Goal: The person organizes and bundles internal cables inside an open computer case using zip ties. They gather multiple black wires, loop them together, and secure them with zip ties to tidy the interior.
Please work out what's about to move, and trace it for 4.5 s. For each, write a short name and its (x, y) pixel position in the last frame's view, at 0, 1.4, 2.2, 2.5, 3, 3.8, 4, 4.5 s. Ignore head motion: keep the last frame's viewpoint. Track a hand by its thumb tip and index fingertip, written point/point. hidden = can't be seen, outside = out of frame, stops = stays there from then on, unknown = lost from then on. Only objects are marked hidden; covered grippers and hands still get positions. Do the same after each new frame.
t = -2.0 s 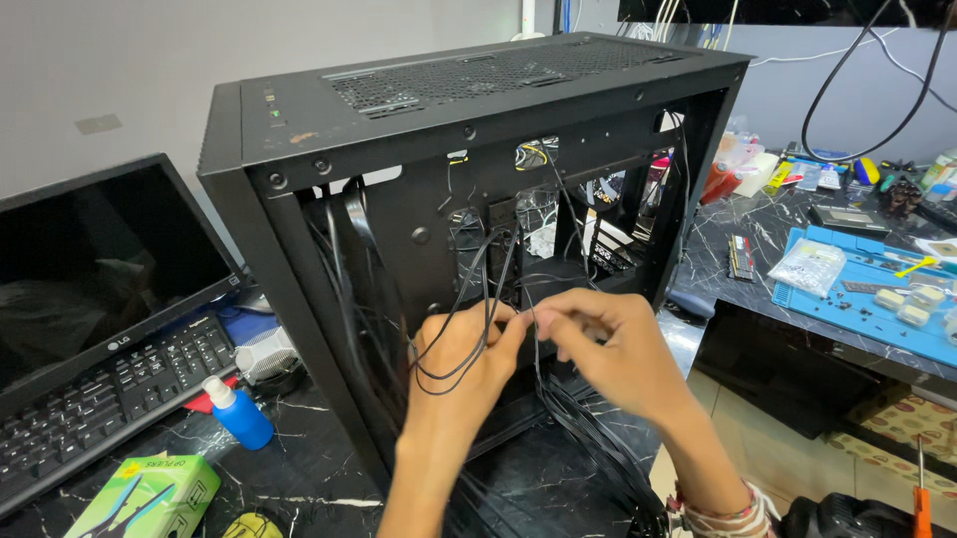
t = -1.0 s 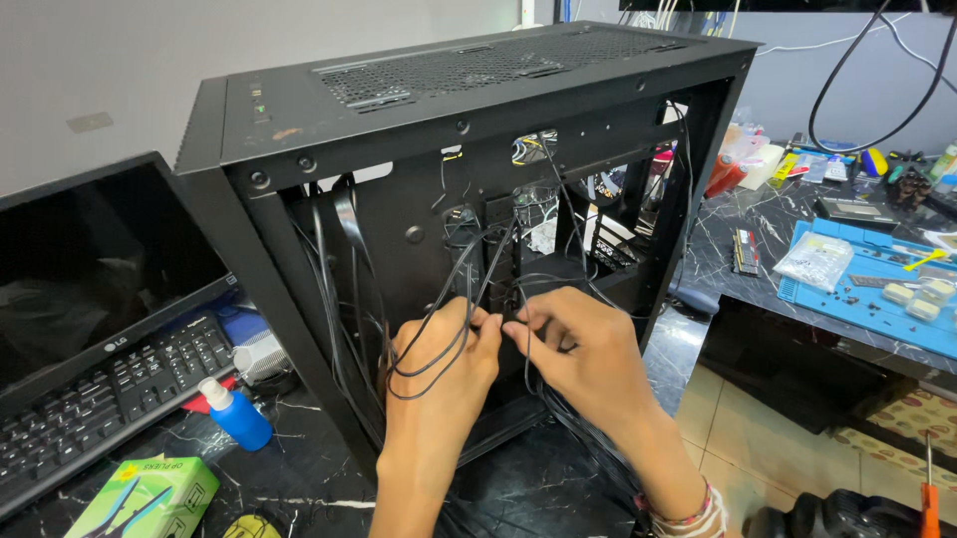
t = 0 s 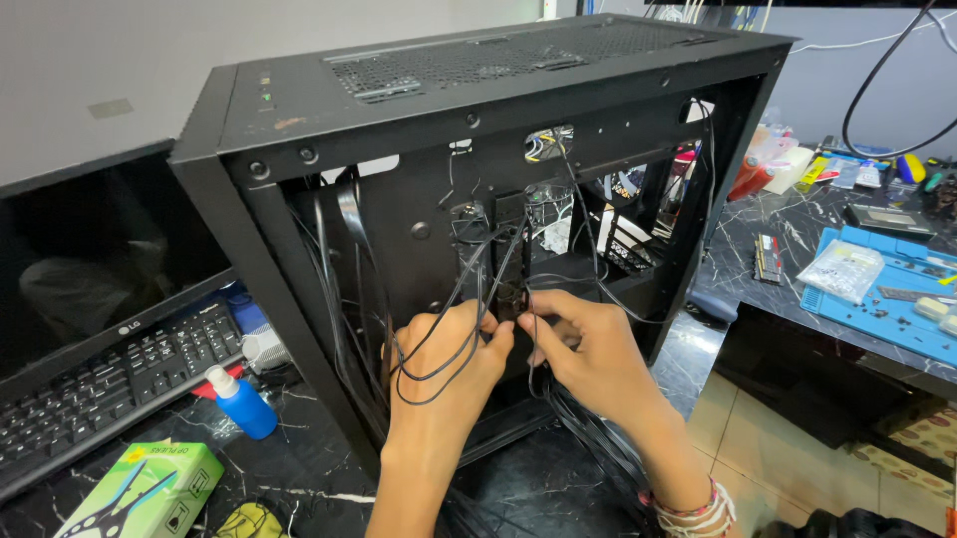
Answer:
left hand: (509, 325)/(489, 334) (471, 323)/(463, 355) (485, 326)/(487, 344) (481, 326)/(484, 342) (475, 327)/(482, 344) (481, 326)/(486, 339) (486, 323)/(487, 345) (516, 325)/(490, 330)

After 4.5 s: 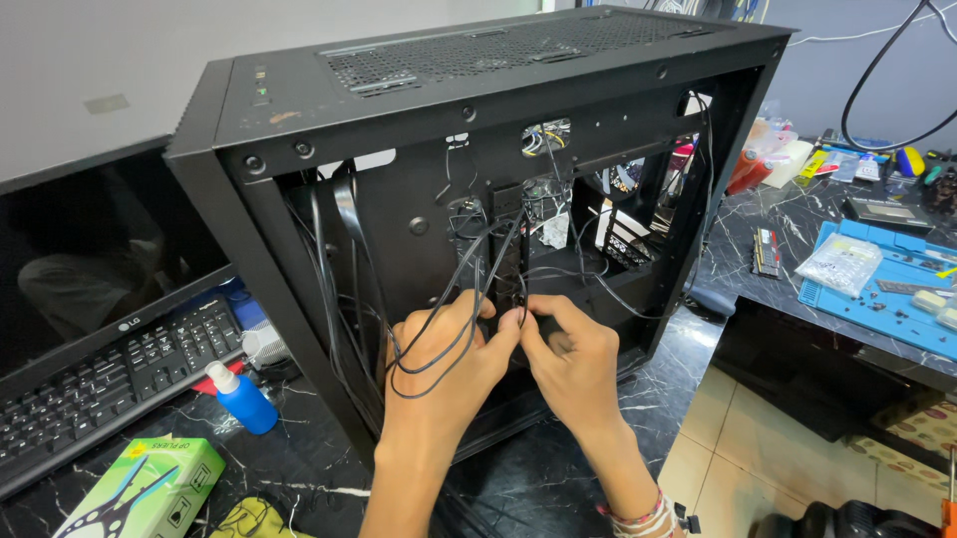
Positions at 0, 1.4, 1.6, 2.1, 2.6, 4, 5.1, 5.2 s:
left hand: (515, 318)/(488, 324) (491, 325)/(480, 335) (486, 323)/(478, 336) (496, 331)/(486, 346) (469, 314)/(460, 344) (509, 303)/(487, 356) (507, 320)/(496, 332) (509, 317)/(494, 333)
right hand: (525, 318)/(521, 318) (527, 327)/(526, 313) (526, 334)/(522, 314) (526, 330)/(523, 313) (513, 306)/(519, 324) (518, 303)/(525, 323) (536, 301)/(529, 301) (541, 295)/(540, 297)

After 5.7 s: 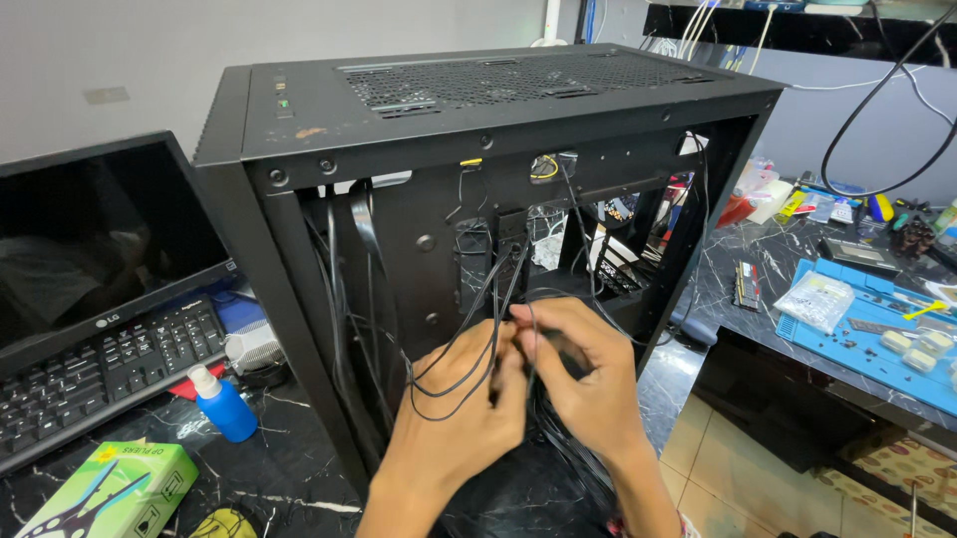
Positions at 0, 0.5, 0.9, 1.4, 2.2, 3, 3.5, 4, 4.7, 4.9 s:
left hand: (511, 355)/(517, 354) (505, 329)/(504, 349) (476, 318)/(481, 331) (497, 332)/(482, 366) (502, 335)/(480, 370) (481, 356)/(483, 369) (481, 339)/(488, 318) (467, 347)/(474, 357) (483, 357)/(505, 345) (499, 332)/(514, 315)
right hand: (529, 336)/(515, 313) (526, 333)/(520, 322) (536, 325)/(531, 326) (526, 298)/(517, 299) (533, 329)/(526, 338) (515, 349)/(474, 316) (514, 334)/(498, 328) (528, 321)/(524, 324) (512, 336)/(519, 326) (511, 341)/(511, 335)

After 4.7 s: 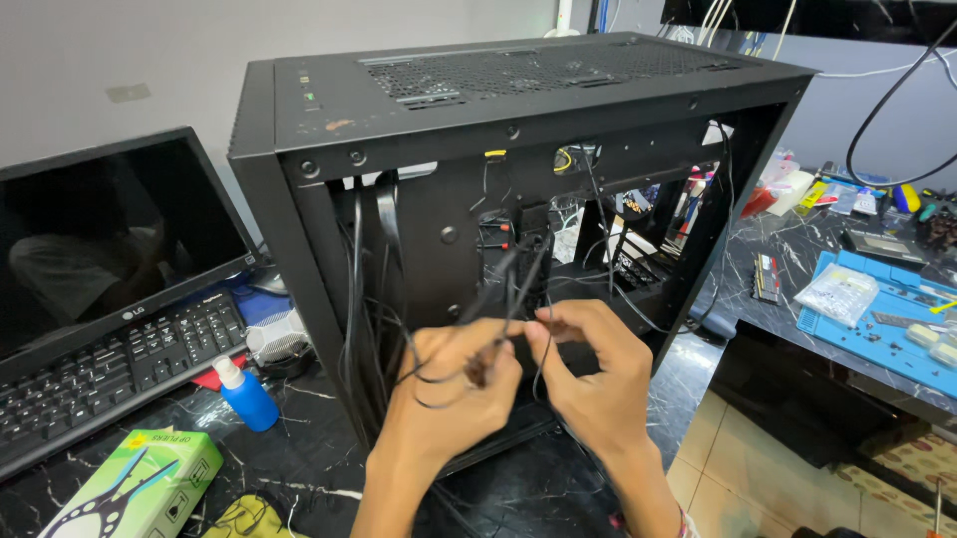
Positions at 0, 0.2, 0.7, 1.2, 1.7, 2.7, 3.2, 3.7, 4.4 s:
bundle of thin black cables: (505, 329) (516, 331) (498, 323) (501, 326) (493, 326) (507, 330) (507, 321) (528, 260) (548, 330)
left hand: (504, 347)/(526, 335) (520, 322)/(535, 304) (500, 316)/(495, 336) (505, 319)/(513, 334) (509, 312)/(501, 326) (525, 322)/(521, 320) (517, 311)/(524, 313) (541, 340)/(456, 285) (490, 360)/(484, 362)
right hand: (532, 326)/(539, 316) (531, 331)/(532, 325) (541, 332)/(543, 324) (530, 327)/(534, 335) (556, 324)/(549, 325) (539, 319)/(540, 311) (541, 317)/(550, 313) (597, 305)/(586, 299) (565, 291)/(583, 296)

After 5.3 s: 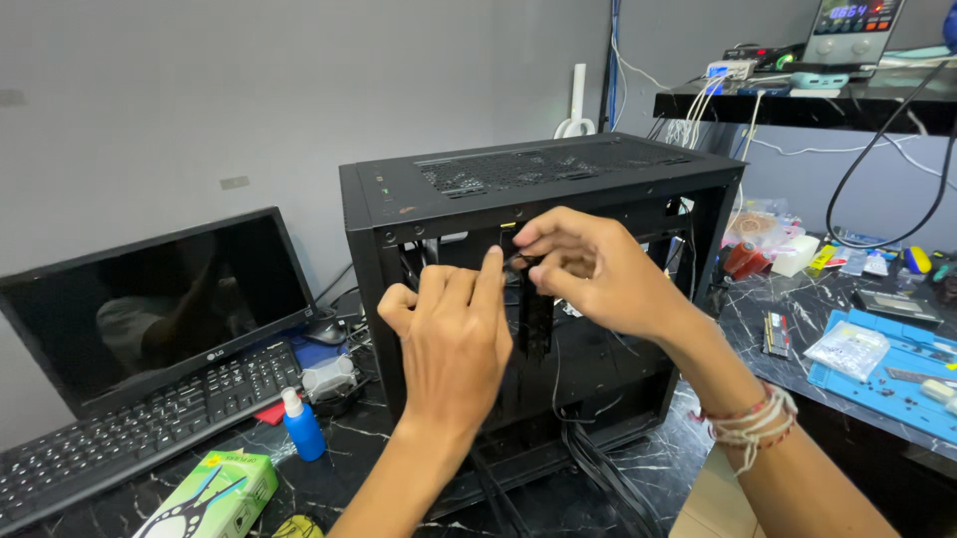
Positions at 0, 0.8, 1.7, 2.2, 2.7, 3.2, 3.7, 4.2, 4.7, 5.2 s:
bundle of thin black cables: (514, 269) (505, 258) (487, 252) (498, 246) (503, 255) (500, 262) (512, 249) (501, 251) (498, 251) (512, 256)
left hand: (491, 279)/(496, 254) (469, 265)/(485, 254) (443, 250)/(469, 255) (468, 242)/(489, 251) (470, 237)/(486, 245) (469, 237)/(484, 247) (475, 242)/(494, 246) (471, 248)/(486, 251) (469, 247)/(483, 249) (479, 236)/(477, 256)
right hand: (534, 272)/(517, 242) (528, 238)/(490, 236) (505, 239)/(496, 234) (509, 241)/(500, 234) (518, 265)/(500, 270) (515, 269)/(495, 272) (525, 225)/(525, 226) (516, 237)/(497, 236) (514, 240)/(492, 234) (534, 237)/(523, 241)

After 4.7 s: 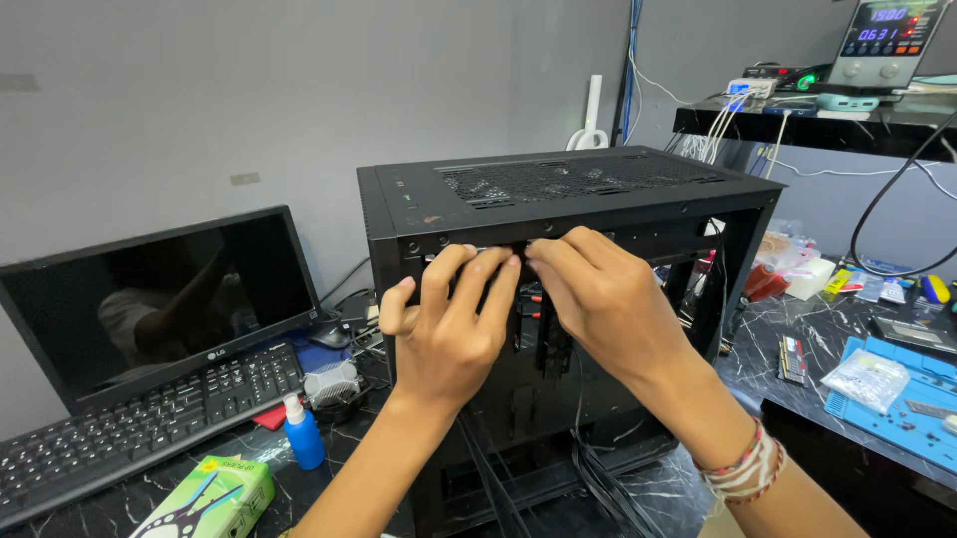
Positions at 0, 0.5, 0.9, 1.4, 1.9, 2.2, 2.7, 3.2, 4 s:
bundle of thin black cables: (528, 269) (543, 275) (550, 264) (561, 275) (560, 269) (555, 277) (548, 291) (552, 271) (557, 273)
black cable tie: (523, 250) (552, 263) (575, 263) (575, 247) (566, 263) (561, 260) (552, 255) stops
left hand: (497, 263)/(512, 266) (509, 251)/(506, 273) (511, 245)/(518, 263) (547, 260)/(547, 259) (524, 240)/(536, 257) (537, 237)/(539, 251) (529, 260)/(544, 250) (521, 259)/(528, 267) (541, 260)/(536, 272)
right hand: (545, 257)/(522, 249) (567, 255)/(555, 259) (575, 263)/(564, 267) (573, 245)/(560, 249) (575, 271)/(564, 268) (539, 281)/(527, 286) (585, 336)/(524, 288) (576, 265)/(549, 247) (565, 244)/(555, 245)

